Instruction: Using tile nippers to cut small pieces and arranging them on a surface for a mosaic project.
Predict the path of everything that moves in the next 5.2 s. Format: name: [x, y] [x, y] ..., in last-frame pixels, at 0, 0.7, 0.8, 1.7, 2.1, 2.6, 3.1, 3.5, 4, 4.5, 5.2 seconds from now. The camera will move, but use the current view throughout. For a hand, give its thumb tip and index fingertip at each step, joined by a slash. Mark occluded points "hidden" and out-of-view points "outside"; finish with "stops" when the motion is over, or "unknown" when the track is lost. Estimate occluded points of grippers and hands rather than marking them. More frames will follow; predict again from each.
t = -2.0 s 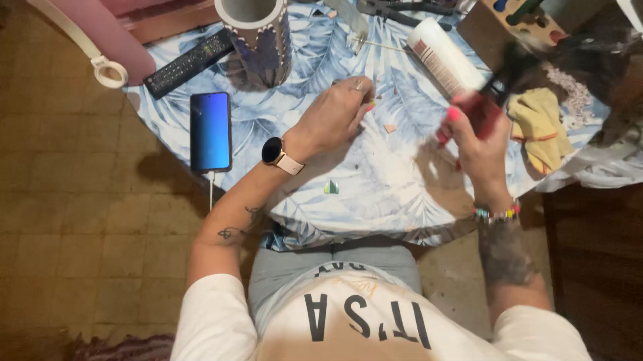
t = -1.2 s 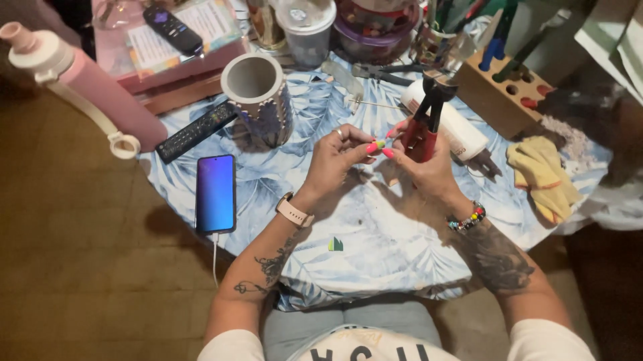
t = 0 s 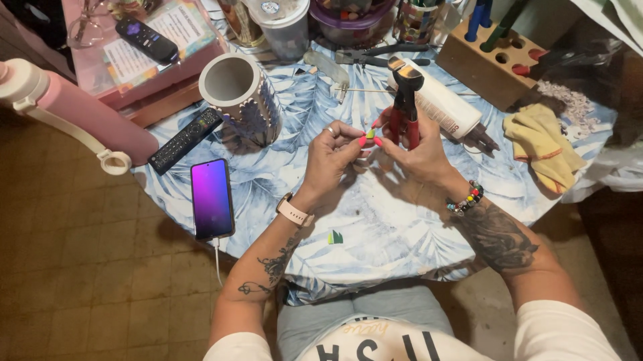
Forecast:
red-handled tile nippers: [405, 103] [396, 110] [394, 111] [403, 103] [394, 115] [385, 120] [388, 120] [397, 111] [398, 99] [395, 115] [395, 115]
small lime-green tile piece: [370, 134] [368, 137] [367, 138] [362, 134] [367, 140] [366, 142] [366, 141] [363, 136] [352, 126] [344, 116] [335, 119]
left hand: [367, 141]/[364, 135] [362, 138]/[361, 134] [363, 139]/[361, 133] [362, 139]/[363, 125] [362, 142]/[362, 126] [361, 142]/[357, 128] [364, 146]/[365, 128] [360, 143]/[362, 132] [351, 128]/[350, 125] [339, 119]/[339, 117] [329, 123]/[335, 116]
right hand: [374, 138]/[382, 114] [374, 143]/[379, 119] [375, 143]/[378, 121] [384, 128]/[384, 116] [369, 148]/[376, 125] [368, 149]/[373, 128] [379, 143]/[375, 123] [385, 132]/[381, 118] [390, 116]/[393, 117] [403, 141]/[394, 114] [395, 130]/[397, 117]

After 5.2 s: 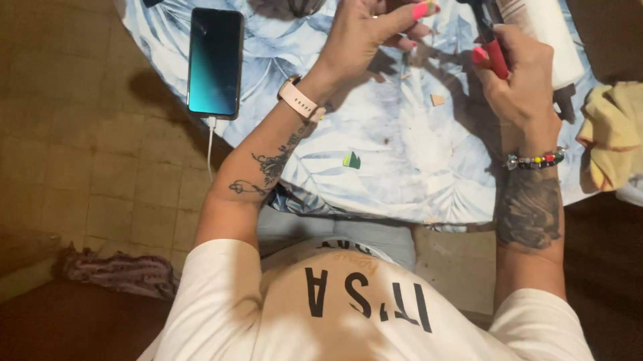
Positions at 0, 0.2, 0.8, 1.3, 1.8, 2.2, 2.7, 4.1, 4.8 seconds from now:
red-handled tile nippers: [489, 35] [487, 37] [501, 34] [492, 53] [495, 45] [459, 65] [455, 66] [459, 63] [464, 63]
small lime-green tile piece: [432, 7] [429, 16] [436, 54] [443, 71] [436, 50] [429, 30] [432, 34] [435, 29] [436, 31]
left hand: [424, 10]/[432, 2] [417, 19]/[427, 8] [430, 52]/[433, 31] [437, 72]/[444, 43] [443, 48]/[443, 67] [430, 22]/[419, 48] [432, 28]/[419, 43] [433, 25]/[423, 44] [434, 31]/[426, 45]
right hand: [478, 56]/[489, 39] [480, 65]/[490, 58] [455, 79]/[465, 55] [446, 77]/[458, 56] [463, 69]/[468, 55] [471, 96]/[474, 62] stops

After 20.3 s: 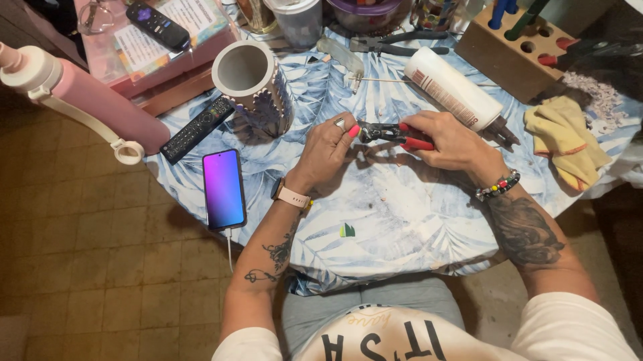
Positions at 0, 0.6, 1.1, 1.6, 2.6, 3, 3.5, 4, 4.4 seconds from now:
red-handled tile nippers: [397, 133] [397, 133] [398, 133] [398, 128] [445, 179] [441, 171] stops
small lime-green tile piece: [360, 129] [359, 129] [358, 129] [357, 122] [361, 155] [366, 249] [352, 253] [357, 234] [355, 230]
left hand: [355, 129]/[351, 139] [355, 127]/[352, 137] [355, 128]/[353, 138] [353, 122]/[354, 138] [353, 155]/[365, 173] [358, 248]/[366, 263] [343, 255]/[345, 272] [319, 239]/[319, 239] [318, 236]/[318, 235]
right hand: [409, 154]/[399, 128] [409, 153]/[400, 128] [409, 151]/[403, 132] [408, 148]/[402, 122] [438, 202]/[471, 168] [370, 260]/[366, 247] [361, 255]/[356, 252] [363, 238]/[361, 234] [362, 239]/[365, 229]

